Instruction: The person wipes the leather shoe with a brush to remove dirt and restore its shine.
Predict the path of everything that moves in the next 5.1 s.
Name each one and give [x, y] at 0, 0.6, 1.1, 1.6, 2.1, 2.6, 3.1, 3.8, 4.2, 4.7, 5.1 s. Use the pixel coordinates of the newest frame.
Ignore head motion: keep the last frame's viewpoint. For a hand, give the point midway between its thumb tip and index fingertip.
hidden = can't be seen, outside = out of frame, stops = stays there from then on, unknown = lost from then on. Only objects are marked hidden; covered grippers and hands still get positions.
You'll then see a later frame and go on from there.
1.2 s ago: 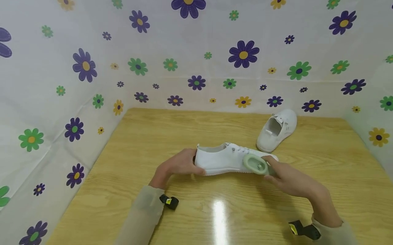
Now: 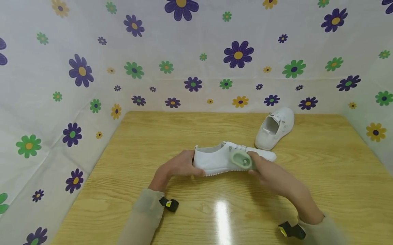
white leather shoe: [230, 159] [233, 158] [233, 158] [232, 160] [231, 161] [231, 163] [232, 166] [233, 162] stops
green shoe brush: [245, 162] [223, 169] [214, 170] [239, 173] [261, 161] [266, 155] [260, 160] [270, 162] [260, 159] [265, 159] [267, 160]
right hand: [238, 161] [222, 166] [214, 167] [234, 169] [252, 157] [257, 152] [251, 156] [258, 157] [250, 155] [255, 156] [257, 157]

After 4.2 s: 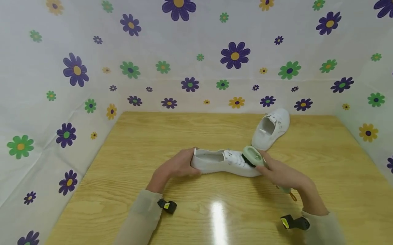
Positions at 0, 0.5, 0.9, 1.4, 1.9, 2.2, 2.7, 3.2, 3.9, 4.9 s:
green shoe brush: [256, 159] [261, 159] [264, 160] [263, 162] [264, 162] [265, 162] [266, 161] [267, 156] [268, 152] [265, 158]
left hand: [196, 160] [193, 161] [194, 161] [193, 162] [193, 157] [192, 149] [194, 150] [195, 151] [196, 158] [195, 151]
right hand: [247, 155] [251, 156] [254, 157] [252, 159] [253, 159] [253, 159] [253, 159] [254, 154] [257, 150] [253, 155]

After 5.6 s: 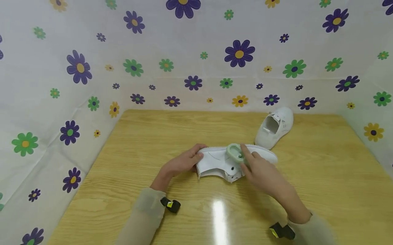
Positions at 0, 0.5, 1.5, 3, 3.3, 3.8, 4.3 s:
green shoe brush: [238, 156] [223, 154] [219, 171] [234, 157] [236, 156] [240, 154] [237, 156]
left hand: [199, 149] [199, 149] [199, 148] [203, 156] [199, 153] [193, 154] [193, 154]
right hand: [231, 153] [216, 154] [215, 163] [227, 155] [228, 154] [232, 153] [232, 153]

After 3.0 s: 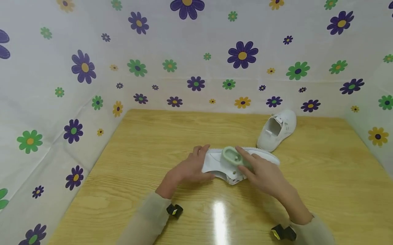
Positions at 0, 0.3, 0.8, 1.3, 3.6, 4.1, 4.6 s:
green shoe brush: [236, 159] [237, 157] [241, 156] [238, 157] [262, 163] [268, 160] [276, 160]
left hand: [204, 156] [201, 154] [195, 154] stops
right hand: [229, 156] [230, 155] [234, 155] [234, 154] [259, 166] [260, 165] [266, 164]

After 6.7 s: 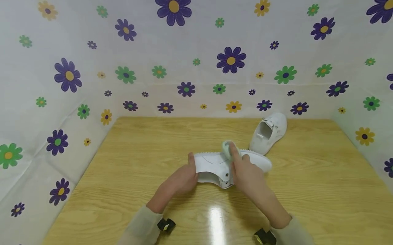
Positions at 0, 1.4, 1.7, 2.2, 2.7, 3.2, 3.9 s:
green shoe brush: [229, 153] [224, 159] [229, 156] [238, 156] [245, 157] [250, 157] [270, 172]
right hand: [220, 153] [216, 159] [221, 157] [227, 156] [234, 157] [241, 155] [260, 170]

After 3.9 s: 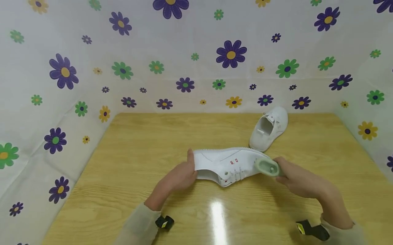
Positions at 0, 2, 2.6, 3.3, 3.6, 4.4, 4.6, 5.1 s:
green shoe brush: [270, 168] [238, 163] [239, 155] [220, 158] [222, 157] [219, 156] [208, 167] [227, 157]
right hand: [260, 166] [234, 156] [232, 153] [217, 156] [214, 157] [213, 155] [206, 161] [223, 154]

